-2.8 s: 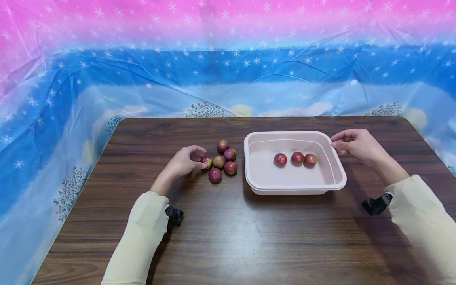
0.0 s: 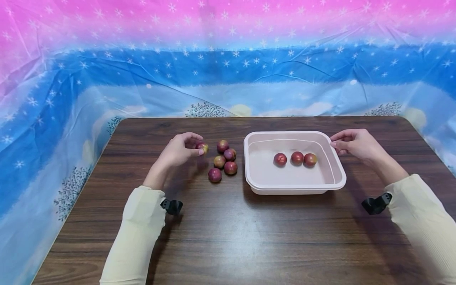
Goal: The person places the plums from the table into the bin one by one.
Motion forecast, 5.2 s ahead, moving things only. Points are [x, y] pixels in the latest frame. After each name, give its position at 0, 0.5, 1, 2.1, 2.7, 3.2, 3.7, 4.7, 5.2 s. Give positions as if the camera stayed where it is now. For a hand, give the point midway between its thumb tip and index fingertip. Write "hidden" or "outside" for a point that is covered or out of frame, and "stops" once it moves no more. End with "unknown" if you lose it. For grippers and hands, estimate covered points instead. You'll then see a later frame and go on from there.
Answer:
purple and yellow plum: [202, 148] [207, 142] [213, 136] [242, 138] [254, 145] [278, 178] stops
left hand: [200, 145] [205, 140] [211, 134] [237, 135] [250, 141] [251, 139] [246, 137] [228, 144] [220, 149]

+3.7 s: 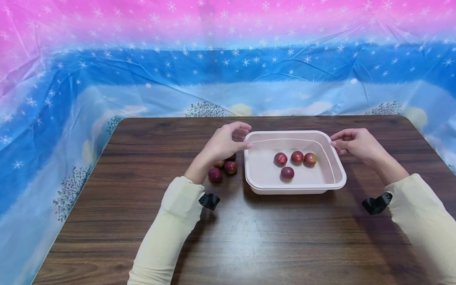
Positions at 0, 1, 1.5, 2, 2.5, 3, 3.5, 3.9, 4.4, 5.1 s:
left hand: [246, 137] [228, 143] [220, 148] [214, 154] [211, 161] [211, 167] [212, 170] [212, 171] [211, 171] [210, 166]

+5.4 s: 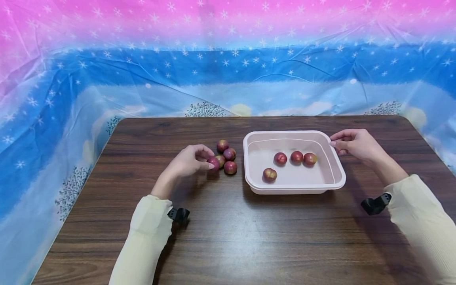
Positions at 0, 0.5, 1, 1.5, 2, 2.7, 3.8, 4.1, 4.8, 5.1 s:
dark purple plum: [212, 163] [214, 155] [218, 147] [226, 141] [238, 140] [259, 161] stops
left hand: [210, 161] [212, 153] [215, 144] [223, 138] [234, 136] [245, 140] [223, 145] [220, 148] [215, 154] [214, 156]

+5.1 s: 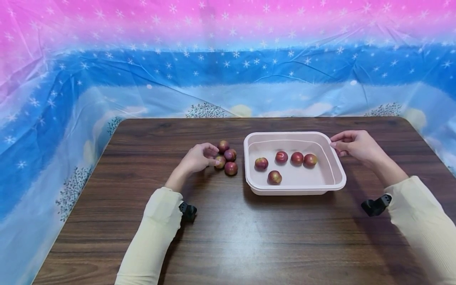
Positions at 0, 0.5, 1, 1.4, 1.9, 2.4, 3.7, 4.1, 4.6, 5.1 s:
yellowish-brown plum: [219, 162] [219, 162] [219, 162] [219, 162] [218, 161] [218, 153] [239, 138] [250, 142] [257, 177] [257, 177]
left hand: [215, 157] [216, 160] [216, 160] [218, 160] [215, 157] [215, 152] [235, 136] [245, 140] [248, 139] [243, 140]

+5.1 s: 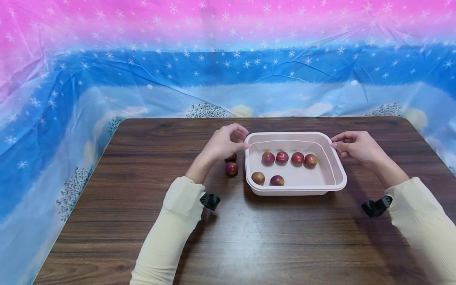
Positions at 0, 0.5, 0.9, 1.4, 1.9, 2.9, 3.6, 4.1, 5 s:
red plum: [232, 169] [232, 169] [232, 169] [232, 169] [232, 169] [232, 169] [232, 169] [231, 169] [227, 156]
left hand: [243, 140] [237, 142] [233, 146] [228, 155] [227, 162] [226, 165] [228, 166] [227, 166] [223, 153]

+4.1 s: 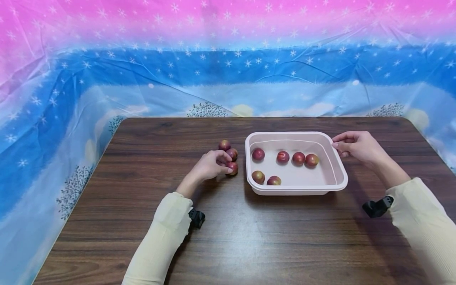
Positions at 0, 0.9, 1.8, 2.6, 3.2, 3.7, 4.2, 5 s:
red plum: [232, 169] [228, 155] [233, 139] [247, 137] [257, 142] [259, 169] stops
left hand: [228, 166] [224, 153] [228, 137] [242, 135] [251, 139] [248, 137] [241, 138] [231, 146]

